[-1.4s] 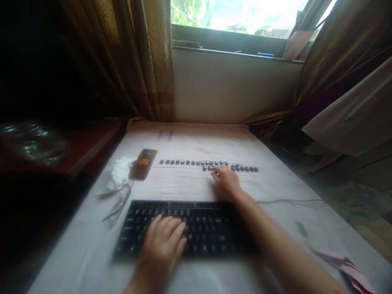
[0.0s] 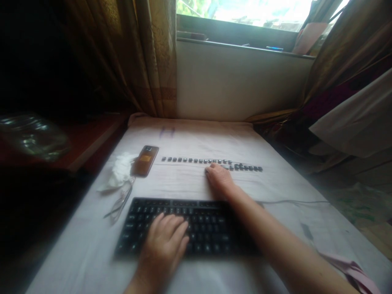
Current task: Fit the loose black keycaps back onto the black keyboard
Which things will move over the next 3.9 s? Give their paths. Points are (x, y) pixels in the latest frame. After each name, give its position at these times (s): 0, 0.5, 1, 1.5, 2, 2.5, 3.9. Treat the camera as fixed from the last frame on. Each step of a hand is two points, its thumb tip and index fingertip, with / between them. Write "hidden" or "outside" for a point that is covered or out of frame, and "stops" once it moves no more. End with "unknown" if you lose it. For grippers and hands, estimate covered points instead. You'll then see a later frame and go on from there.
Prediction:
small black keycap: (207, 169) (207, 171) (207, 171) (207, 172) (195, 208) (199, 209) (195, 209)
left hand: (181, 234)/(189, 224) (182, 234)/(189, 224) (183, 234)/(189, 224) (182, 234)/(189, 224) (183, 235)/(189, 224) (187, 237)/(193, 224) (196, 235)/(197, 216)
right hand: (208, 172)/(207, 175) (212, 171)/(208, 168) (207, 170)/(208, 172) (208, 174)/(206, 172) (199, 213)/(195, 210) (201, 209)/(198, 212) (198, 208)/(196, 211)

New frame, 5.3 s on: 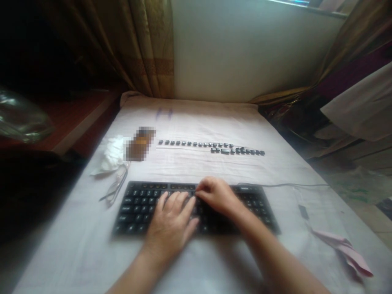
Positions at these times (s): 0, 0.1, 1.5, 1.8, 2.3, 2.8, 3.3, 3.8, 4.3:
black keyboard: (196, 207) (196, 207) (196, 207) (196, 207) (196, 207) (196, 207) (196, 207) (192, 210) (186, 210)
small black keycap: (213, 150) (213, 150) (208, 176) (203, 193) (202, 192) (202, 192) hidden hidden hidden
left hand: (194, 215)/(195, 199) (194, 215)/(196, 198) (196, 216)/(196, 198) (199, 217)/(201, 201) (202, 217)/(201, 198) (203, 217)/(201, 199) (203, 220)/(201, 200) (198, 218)/(198, 201) (195, 217)/(195, 200)
right hand: (199, 193)/(196, 194) (199, 192)/(196, 193) (210, 176)/(208, 175) (206, 196)/(203, 193) (204, 195)/(200, 193) (205, 194)/(200, 194) (223, 186)/(214, 184) (252, 182)/(246, 181) (224, 150)/(220, 148)

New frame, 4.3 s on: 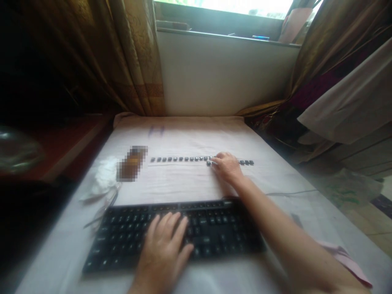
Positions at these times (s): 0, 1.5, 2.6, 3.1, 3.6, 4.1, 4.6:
small black keycap: (209, 163) (191, 212) (191, 214) (191, 215) hidden hidden hidden
right hand: (214, 164)/(211, 162) (193, 217)/(189, 215) (194, 216)/(189, 213) (194, 218)/(190, 212) (215, 179)/(212, 179) (207, 180)/(200, 181) (204, 206)/(192, 211)

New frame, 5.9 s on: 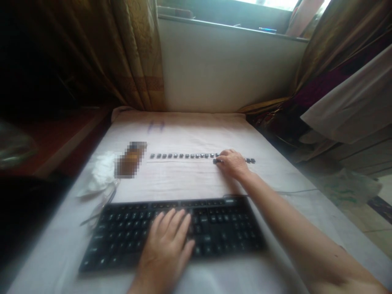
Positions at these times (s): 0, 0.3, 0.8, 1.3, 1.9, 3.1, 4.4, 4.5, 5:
wide black keycap: (217, 161) (217, 162) (215, 164) (200, 210) (207, 209) (204, 213) stops
left hand: (188, 236)/(191, 217) (188, 236)/(191, 217) (188, 236)/(191, 217) (191, 238)/(195, 220) (198, 238)/(198, 216) (201, 238)/(198, 217) (194, 245)/(199, 230) stops
right hand: (218, 162)/(216, 161) (216, 163)/(217, 166) (216, 167)/(215, 167) (203, 213)/(199, 210) (210, 210)/(204, 210) (216, 213)/(210, 210) (238, 168)/(232, 164) (231, 164)/(227, 161) (226, 163)/(224, 165)

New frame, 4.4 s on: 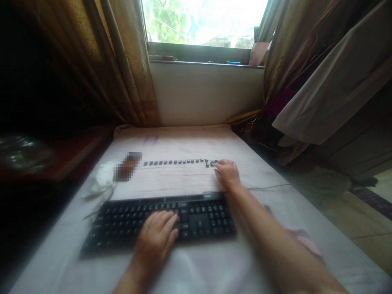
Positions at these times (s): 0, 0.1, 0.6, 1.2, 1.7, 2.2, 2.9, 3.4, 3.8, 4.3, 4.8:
small black keycap: (208, 166) (208, 166) (207, 167) (206, 170) (206, 179) (205, 181) (191, 202) stops
left hand: (172, 229)/(177, 218) (172, 228)/(177, 217) (172, 228)/(178, 218) (173, 228)/(178, 218) (187, 229)/(192, 218) (189, 226)/(193, 215) (190, 227)/(193, 210) stops
right hand: (216, 170)/(212, 167) (212, 167)/(209, 165) (208, 167)/(208, 169) (206, 172)/(205, 173) (207, 181)/(205, 180) (207, 182)/(204, 182) (195, 204)/(190, 206) (195, 203)/(192, 204) (195, 204)/(192, 205) (195, 204)/(192, 205) (194, 201)/(194, 202)

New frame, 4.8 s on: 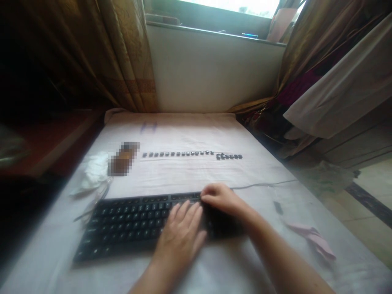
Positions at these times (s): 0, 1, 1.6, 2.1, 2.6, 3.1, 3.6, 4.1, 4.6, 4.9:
right hand: (203, 199)/(203, 200) (220, 157)/(219, 154) (221, 158)/(220, 154) (222, 156)/(218, 153) (224, 155)/(218, 154) (219, 152)/(217, 153) (224, 153)/(223, 153) (223, 148)/(222, 151) (222, 144)/(221, 146) (220, 156)/(219, 156)

